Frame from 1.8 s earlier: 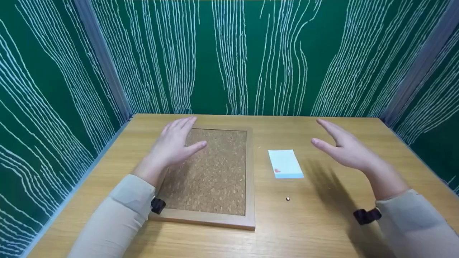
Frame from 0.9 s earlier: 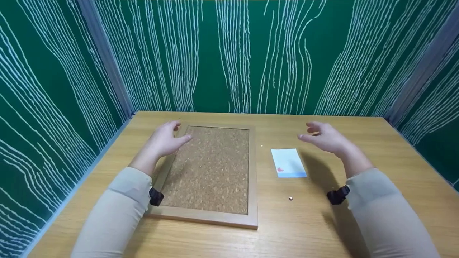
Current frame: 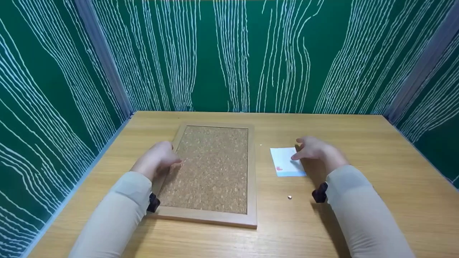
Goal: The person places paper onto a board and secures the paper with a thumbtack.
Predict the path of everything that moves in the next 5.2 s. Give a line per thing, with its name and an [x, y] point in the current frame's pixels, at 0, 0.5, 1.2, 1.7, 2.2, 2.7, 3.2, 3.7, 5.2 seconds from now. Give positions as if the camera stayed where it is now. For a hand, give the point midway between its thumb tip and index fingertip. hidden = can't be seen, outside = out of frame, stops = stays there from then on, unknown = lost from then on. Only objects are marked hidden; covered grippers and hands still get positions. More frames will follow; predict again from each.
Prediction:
white note paper with blue border: [288, 162] [288, 162] [287, 162] [287, 162] [288, 161] [288, 160] [289, 155] [287, 140] [237, 151]
left hand: [186, 158] [178, 165] [178, 164] [179, 165] stops
right hand: [303, 147] [300, 151] [300, 153] [300, 152] [300, 151] [303, 146] [304, 139] [308, 127] [257, 139]

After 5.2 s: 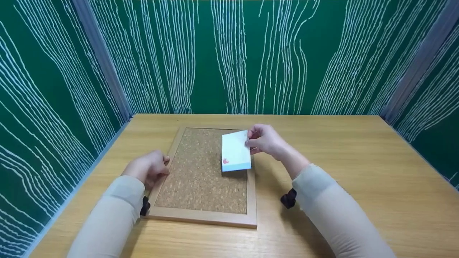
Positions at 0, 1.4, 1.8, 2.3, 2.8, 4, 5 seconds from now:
white note paper with blue border: [236, 151] [226, 169] stops
left hand: [178, 169] [178, 166] [178, 169] [180, 159] [192, 129] [229, 162] [225, 175]
right hand: [255, 140] [243, 162] [242, 162] [247, 148] [255, 128] [290, 128] [298, 154]

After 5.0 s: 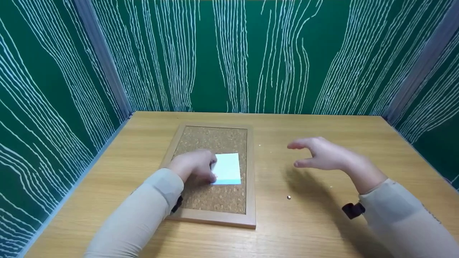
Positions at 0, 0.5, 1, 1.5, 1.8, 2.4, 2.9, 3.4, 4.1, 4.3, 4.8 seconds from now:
small metal thumbtack: [289, 197] [289, 197] [289, 197] [288, 196] [287, 194] [288, 188] [287, 189] stops
right hand: [299, 154] [301, 178] [299, 191] [298, 195] [296, 191] [299, 185] [298, 187] [295, 190] [298, 165] [302, 166] [302, 178]

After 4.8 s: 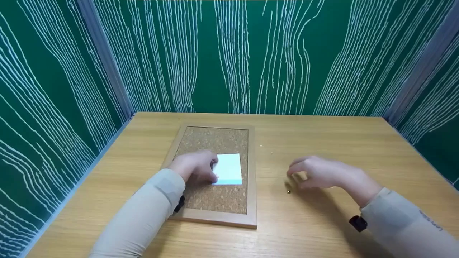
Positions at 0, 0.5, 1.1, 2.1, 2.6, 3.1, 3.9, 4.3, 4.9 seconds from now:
small metal thumbtack: [288, 192] [288, 192] [288, 192] [284, 163] [288, 146] [287, 142] [253, 143] [240, 145] [231, 151]
right hand: [303, 179] [298, 190] [296, 191] [294, 161] [300, 145] [298, 140] [264, 141] [251, 144] [242, 151]

